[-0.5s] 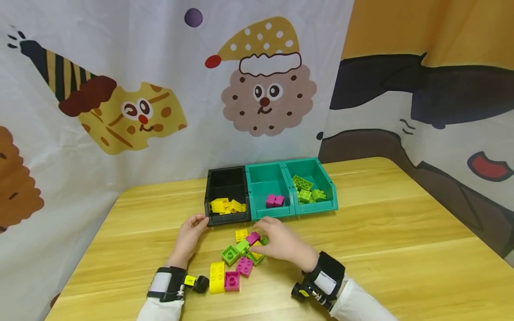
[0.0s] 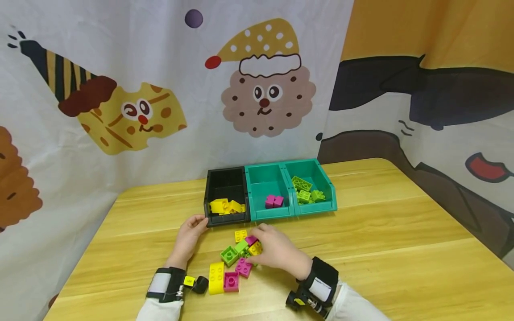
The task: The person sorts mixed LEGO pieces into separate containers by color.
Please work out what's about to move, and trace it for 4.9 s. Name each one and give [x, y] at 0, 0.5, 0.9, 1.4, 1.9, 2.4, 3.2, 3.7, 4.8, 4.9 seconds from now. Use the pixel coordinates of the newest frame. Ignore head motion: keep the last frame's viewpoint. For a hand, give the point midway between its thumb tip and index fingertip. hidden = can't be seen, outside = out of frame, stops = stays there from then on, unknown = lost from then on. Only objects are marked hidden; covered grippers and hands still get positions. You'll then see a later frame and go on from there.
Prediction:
small yellow square brick: [255, 249] [257, 246] [258, 245] [259, 242] [257, 235] [247, 203] [236, 197] [236, 203] [238, 207] [238, 207]
right hand: [249, 249] [252, 246] [253, 246] [254, 246] [253, 238] [243, 207] [235, 200] [238, 205] [238, 205] [241, 207]

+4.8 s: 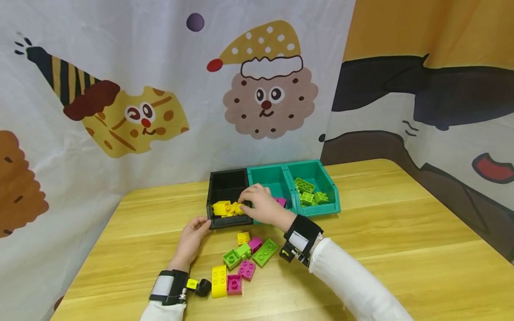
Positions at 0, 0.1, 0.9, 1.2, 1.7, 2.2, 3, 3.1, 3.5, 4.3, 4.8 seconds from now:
long lime green brick: [265, 252] [265, 252] [265, 252] [265, 253] [266, 255] [266, 253] [275, 242] [277, 236] [291, 194] [312, 176] [310, 181]
right hand: [241, 207] [244, 209] [264, 242] [268, 252] [271, 257] [271, 258] [280, 244] [282, 238] [295, 199] [319, 179] [317, 186]

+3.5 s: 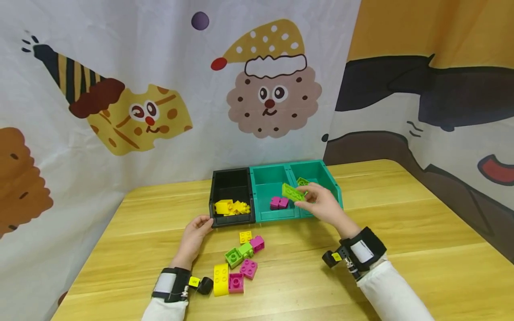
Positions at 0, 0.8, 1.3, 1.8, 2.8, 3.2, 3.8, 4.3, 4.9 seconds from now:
long lime green brick: [294, 193] [315, 176] [313, 181] [313, 183] stops
left hand: [214, 221] [214, 220] [215, 220] [215, 220] [215, 221] [215, 220] [214, 220] [212, 218] [208, 211]
right hand: [298, 199] [322, 179] [320, 186] [320, 192] [348, 188] [347, 194] [340, 202] stops

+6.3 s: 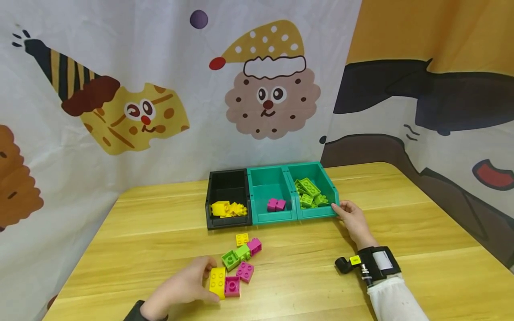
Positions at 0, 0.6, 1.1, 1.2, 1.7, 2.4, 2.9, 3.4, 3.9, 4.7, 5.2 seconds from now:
long rounded yellow brick: [217, 283] [217, 285] [217, 283] [217, 282] [210, 287] [201, 272] [201, 214] [206, 193] [217, 191] [227, 195] [226, 190]
left hand: [220, 285] [225, 289] [224, 289] [225, 286] [218, 287] [210, 268] [203, 214] [209, 193] [219, 191] [230, 196] [233, 195]

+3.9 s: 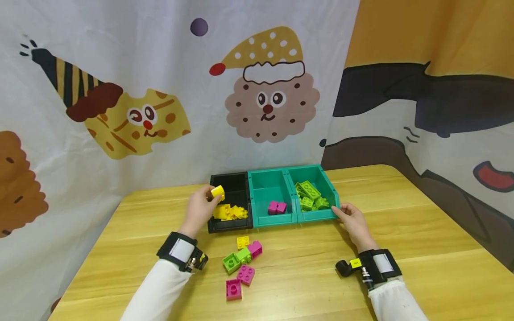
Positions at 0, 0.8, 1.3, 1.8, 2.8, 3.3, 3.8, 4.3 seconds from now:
long rounded yellow brick: [218, 193] [228, 198] [227, 193] stops
left hand: [220, 194] [230, 199] [233, 198] [234, 202] [249, 246] [238, 248] [241, 257] [241, 264]

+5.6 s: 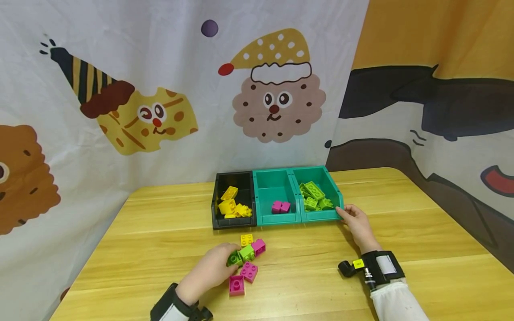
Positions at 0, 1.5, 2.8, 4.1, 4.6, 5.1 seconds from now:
lime green square brick: [234, 259] [254, 220] [303, 188] stops
left hand: [242, 260] [262, 220] [308, 188] [315, 216] [309, 207] [292, 212]

